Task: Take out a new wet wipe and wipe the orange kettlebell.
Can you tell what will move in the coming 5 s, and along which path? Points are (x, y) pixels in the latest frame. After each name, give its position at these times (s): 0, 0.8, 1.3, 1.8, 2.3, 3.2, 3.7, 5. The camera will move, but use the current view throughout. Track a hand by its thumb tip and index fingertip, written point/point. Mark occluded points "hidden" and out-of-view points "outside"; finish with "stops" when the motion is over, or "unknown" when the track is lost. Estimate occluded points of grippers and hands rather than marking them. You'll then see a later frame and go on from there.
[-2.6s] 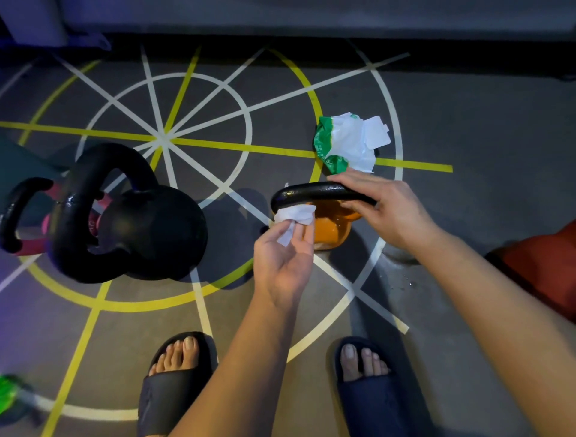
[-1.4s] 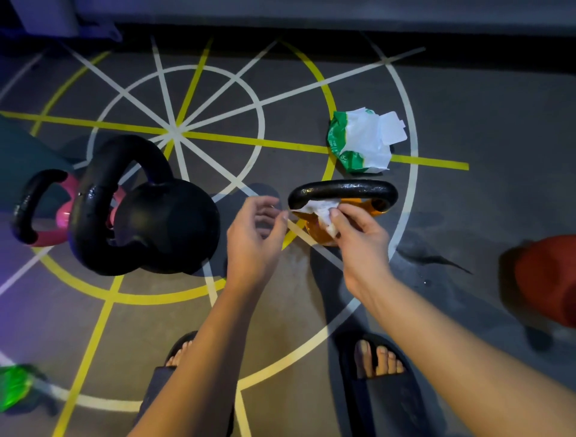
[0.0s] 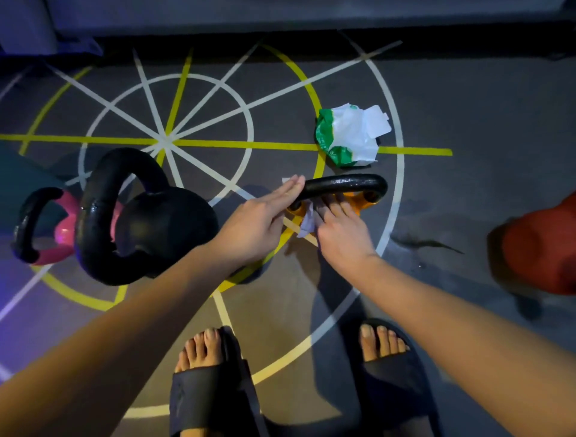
white wet wipe: (309, 219) (295, 214) (294, 215) (299, 206) (298, 229) (293, 217) (299, 227) (297, 219)
right hand: (325, 228)/(319, 203) (289, 227)/(299, 192) (283, 246)/(295, 202) (271, 235)/(291, 185) (310, 238)/(306, 197) (287, 240)/(292, 190) (307, 242)/(306, 196) (301, 250)/(303, 190)

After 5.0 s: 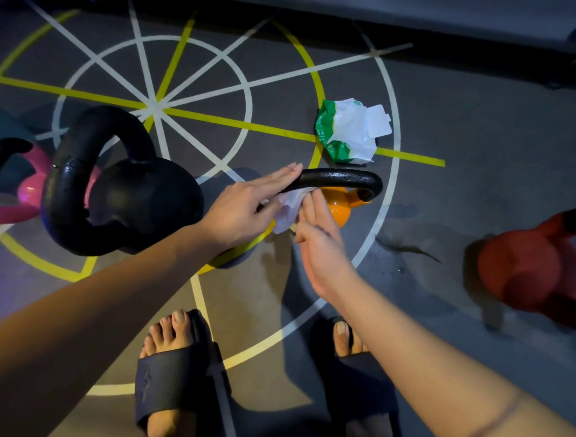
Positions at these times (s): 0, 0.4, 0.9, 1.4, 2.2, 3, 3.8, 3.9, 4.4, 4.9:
white wet wipe: (289, 209) (285, 212) (293, 220) (296, 220) (295, 182) (286, 205) (278, 180) (281, 176) (294, 182) (287, 193)
orange kettlebell with black handle: (336, 196) (331, 198) (333, 194) (333, 188) (311, 214) (311, 214) (332, 188) (330, 192) (331, 198) (331, 200)
left hand: (278, 197)/(298, 162) (278, 199)/(298, 162) (275, 201)/(297, 163) (282, 199)/(298, 162) (271, 184)/(268, 187) (266, 186)/(265, 184) (299, 200)/(294, 191) (299, 199)/(295, 192) (309, 195)/(310, 177) (305, 200)/(303, 181)
right hand: (290, 241)/(299, 180) (278, 243)/(294, 182) (296, 236)/(303, 191) (317, 221)/(318, 203) (299, 193)/(327, 186) (303, 205)/(306, 204) (315, 204)/(315, 192) (328, 212)/(322, 200) (357, 196)/(371, 161) (356, 200)/(371, 158)

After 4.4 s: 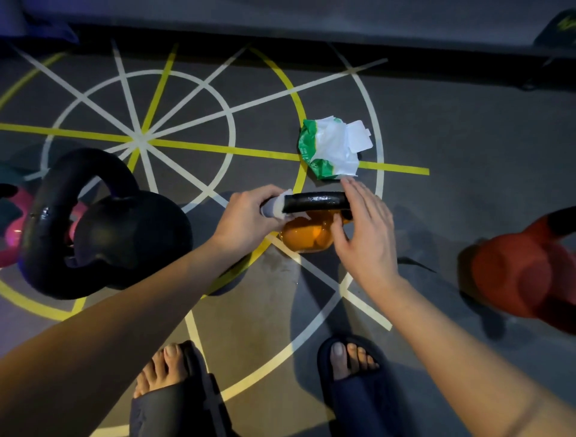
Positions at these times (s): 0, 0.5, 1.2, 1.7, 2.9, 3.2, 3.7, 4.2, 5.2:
white wet wipe: (275, 206) (271, 217) (311, 206) (307, 208) (308, 201) (288, 209) (296, 215) (337, 204) (388, 241)
orange kettlebell with black handle: (309, 223) (310, 223) (314, 228) (321, 230) (309, 227) (309, 230) (292, 231) (306, 225) (311, 233)
left hand: (291, 218)/(291, 200) (290, 222)/(286, 203) (301, 214)/(307, 191) (321, 223)/(307, 193) (305, 209)/(309, 191) (291, 210)/(284, 182) (293, 205)/(295, 194) (293, 207)/(297, 185) (343, 229)/(324, 226)
right hand: (339, 215)/(349, 180) (339, 219)/(349, 177) (343, 221)/(351, 178) (341, 227)/(351, 180) (324, 213)/(328, 165) (318, 208)/(322, 184) (307, 231)/(294, 180) (349, 220)/(352, 199) (414, 242)/(412, 213)

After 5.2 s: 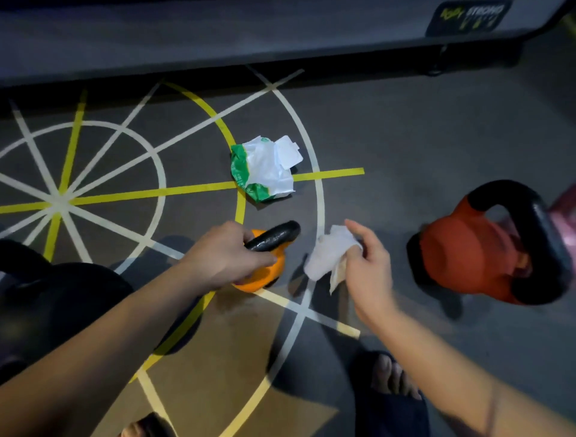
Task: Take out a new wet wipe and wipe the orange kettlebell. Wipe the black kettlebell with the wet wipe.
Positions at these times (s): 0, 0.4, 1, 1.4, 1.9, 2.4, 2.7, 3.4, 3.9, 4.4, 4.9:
white wet wipe: (329, 255) (355, 302) (395, 310) (454, 249) (256, 235) (45, 285) (90, 304) hidden hidden hidden hidden
orange kettlebell with black handle: (262, 259) (279, 262) (385, 244) (387, 254) (381, 248) stops
large black kettlebell: (54, 306) (54, 306) (54, 306) (54, 306) (54, 306) (54, 306) (126, 285) (127, 294) (122, 296) (137, 282) (182, 277)
left hand: (277, 258)/(259, 259) (300, 238)/(290, 253) (411, 225)/(404, 254) (428, 232)/(414, 254) (229, 207)/(237, 213) (21, 301)/(22, 295) outside (2, 313)/outside outside (20, 235)/outside (80, 233)/(80, 270)
right hand: (354, 251)/(346, 222) (377, 287)/(383, 304) (418, 280)/(403, 286) (482, 245)/(458, 239) (268, 216)/(257, 213) (57, 265)/(59, 281) (96, 277)/(72, 280) (17, 310)/outside (57, 296)/(58, 278) (125, 292)/(144, 279) (186, 274)/(203, 263)

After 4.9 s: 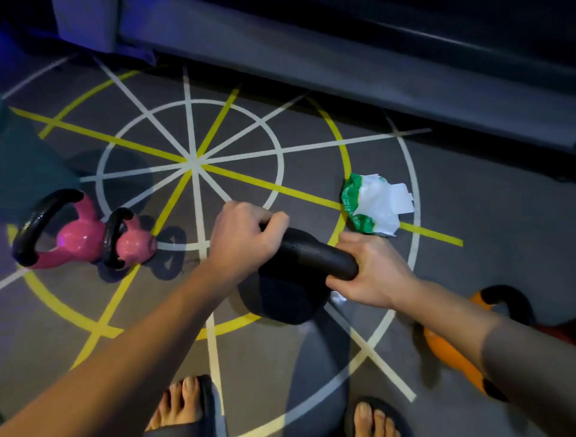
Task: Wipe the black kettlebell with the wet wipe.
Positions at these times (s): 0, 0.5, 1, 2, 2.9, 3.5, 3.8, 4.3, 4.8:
white wet wipe: hidden (352, 302) (402, 298) (369, 365) (365, 360) (363, 351) (360, 336) (369, 343) (320, 332)
large black kettlebell: (290, 273) (303, 284) stops
left hand: (279, 214)/(255, 240) (290, 219)/(269, 245) (386, 288)/(386, 308) (366, 342)/(351, 317) (348, 361)/(338, 325) (350, 337)/(343, 330) (346, 323)/(338, 325) (346, 329)/(345, 333) (317, 316)/(317, 316)
right hand: (328, 280)/(339, 275) (344, 299)/(351, 269) (433, 282)/(410, 257) (396, 336)/(375, 333) (392, 355)/(384, 337) (382, 346)/(384, 330) (393, 345)/(390, 341) (389, 331)/(400, 334) (354, 357)/(338, 336)

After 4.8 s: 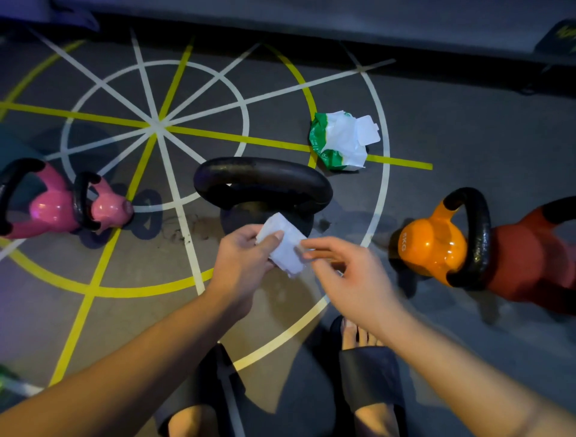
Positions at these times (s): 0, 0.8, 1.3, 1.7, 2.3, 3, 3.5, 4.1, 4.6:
white wet wipe: (284, 243) (355, 219) (329, 206) (319, 218) (329, 207) (325, 200) (324, 168) (321, 164) (309, 155)
large black kettlebell: (264, 198) (279, 206) (277, 208) (277, 207) (277, 208) (277, 208) (277, 205) (274, 208) (272, 208)
left hand: (280, 231)/(281, 233) (260, 165)/(256, 169) (264, 137)/(252, 162) (259, 141)/(251, 161) (256, 142)/(248, 161) (252, 140)/(244, 160) (248, 139)/(242, 161) (251, 143)/(243, 161) (252, 142)/(244, 161)
right hand: (315, 258)/(299, 242) (362, 219)/(364, 216) (333, 214)/(333, 184) (322, 218)/(321, 195) (329, 219)/(324, 184) (310, 214)/(337, 178) (313, 200)/(333, 156) (300, 210)/(326, 160) (293, 219)/(319, 154)

